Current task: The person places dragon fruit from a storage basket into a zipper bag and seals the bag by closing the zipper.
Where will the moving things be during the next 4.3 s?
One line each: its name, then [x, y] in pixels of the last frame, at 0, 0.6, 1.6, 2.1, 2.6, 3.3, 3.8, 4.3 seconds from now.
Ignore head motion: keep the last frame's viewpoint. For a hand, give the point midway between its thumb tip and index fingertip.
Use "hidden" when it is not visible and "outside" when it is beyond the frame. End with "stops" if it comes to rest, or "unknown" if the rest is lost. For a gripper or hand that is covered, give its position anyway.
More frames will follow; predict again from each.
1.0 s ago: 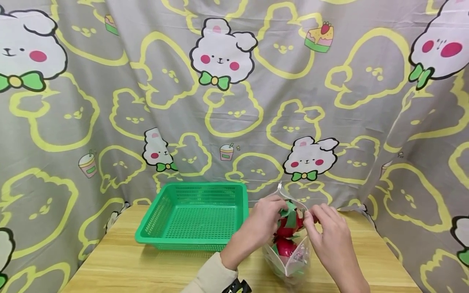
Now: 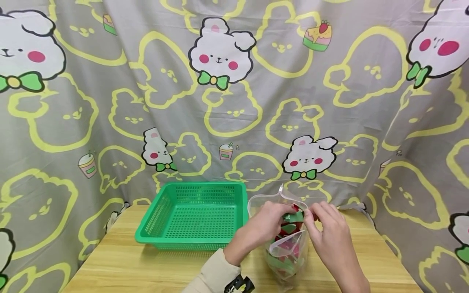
red and green dragon fruit: [285, 253] [287, 251] [289, 252] [288, 253] [288, 254] [287, 255] [283, 255] [275, 252]
left hand: [291, 218] [267, 203] [262, 203] [263, 206] [263, 202] [264, 197] [274, 199] [267, 212]
right hand: [310, 218] [312, 217] [310, 221] [308, 221] [306, 226] [305, 222] [297, 220] [302, 209]

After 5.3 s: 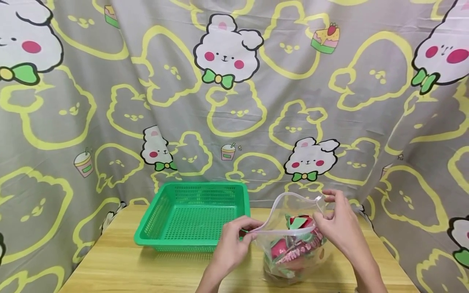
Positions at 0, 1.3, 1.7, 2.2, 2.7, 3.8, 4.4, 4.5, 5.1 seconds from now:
clear zipper bag: [292, 241] [287, 238] [288, 238] [293, 238] [285, 236] [285, 235] [291, 229] [289, 232] [290, 261]
red and green dragon fruit: [303, 234] [300, 242] [303, 242] [308, 242] [300, 238] [299, 237] [304, 233] [302, 234] [302, 261]
red and green dragon fruit: [283, 256] [269, 252] [276, 251] [280, 254] [270, 250] [270, 249] [273, 238] [272, 238] [276, 243]
left hand: [262, 231] [249, 207] [251, 208] [256, 211] [252, 206] [253, 206] [261, 200] [260, 205] [272, 254]
right hand: [321, 204] [322, 214] [319, 210] [327, 210] [322, 211] [319, 220] [321, 210] [318, 216] [319, 277]

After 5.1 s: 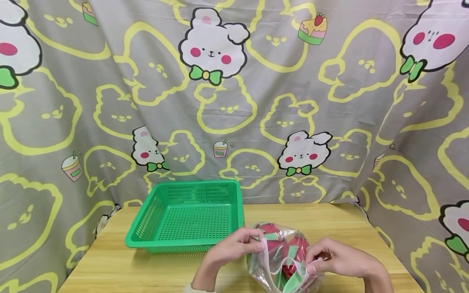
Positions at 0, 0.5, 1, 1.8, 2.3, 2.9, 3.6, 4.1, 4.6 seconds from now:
clear zipper bag: [283, 257] [279, 243] [276, 226] [278, 233] [278, 233] [274, 232] [271, 230] [269, 227] [268, 225]
red and green dragon fruit: [295, 256] [288, 236] [285, 222] [285, 224] [285, 224] [284, 223] [282, 223] [282, 220] [279, 217]
red and green dragon fruit: [268, 240] [260, 222] [258, 210] [259, 213] [260, 213] [258, 211] [256, 210] [256, 208] [255, 206]
left hand: [265, 251] [270, 253] [266, 238] [254, 259] [251, 252] [252, 257] [249, 256] [250, 254] [246, 250]
right hand: [312, 272] [310, 257] [300, 245] [313, 249] [307, 240] [293, 243] [285, 240] [284, 235] [289, 236]

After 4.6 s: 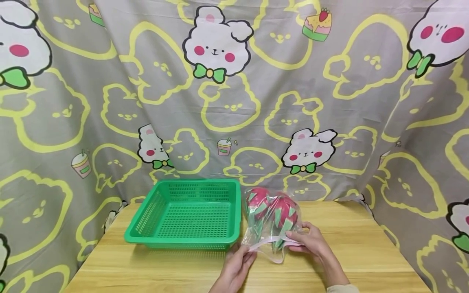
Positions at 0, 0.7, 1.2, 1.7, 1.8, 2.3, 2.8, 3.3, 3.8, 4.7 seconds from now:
left hand: [249, 247] [246, 243] [246, 241] [277, 263] [285, 266] [307, 259] [317, 250] [321, 246] [319, 247] [313, 247]
right hand: [293, 233] [307, 241] [315, 241] [319, 242] stops

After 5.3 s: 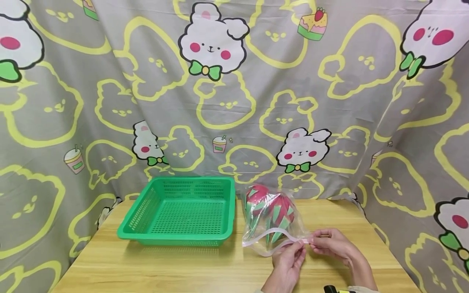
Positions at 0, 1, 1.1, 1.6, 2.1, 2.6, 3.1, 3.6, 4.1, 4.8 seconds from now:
left hand: [303, 244] [290, 242] [289, 242] [286, 239] [284, 238] [282, 239] [278, 237] stops

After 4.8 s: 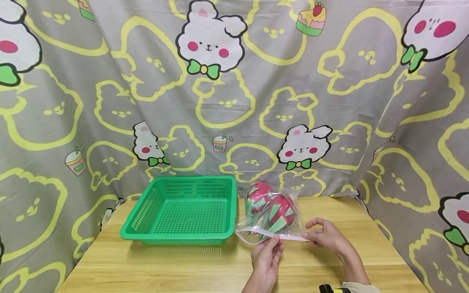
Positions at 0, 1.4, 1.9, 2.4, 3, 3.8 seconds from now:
clear zipper bag: [272, 215] [275, 213] [280, 213] [280, 214] stops
red and green dragon fruit: [280, 212] [282, 211] [287, 211] stops
left hand: [280, 237] [271, 235] [272, 235] [267, 235] [259, 233] [252, 235]
right hand: [307, 234] [316, 236] [321, 238] [323, 237] [328, 237] [330, 235]

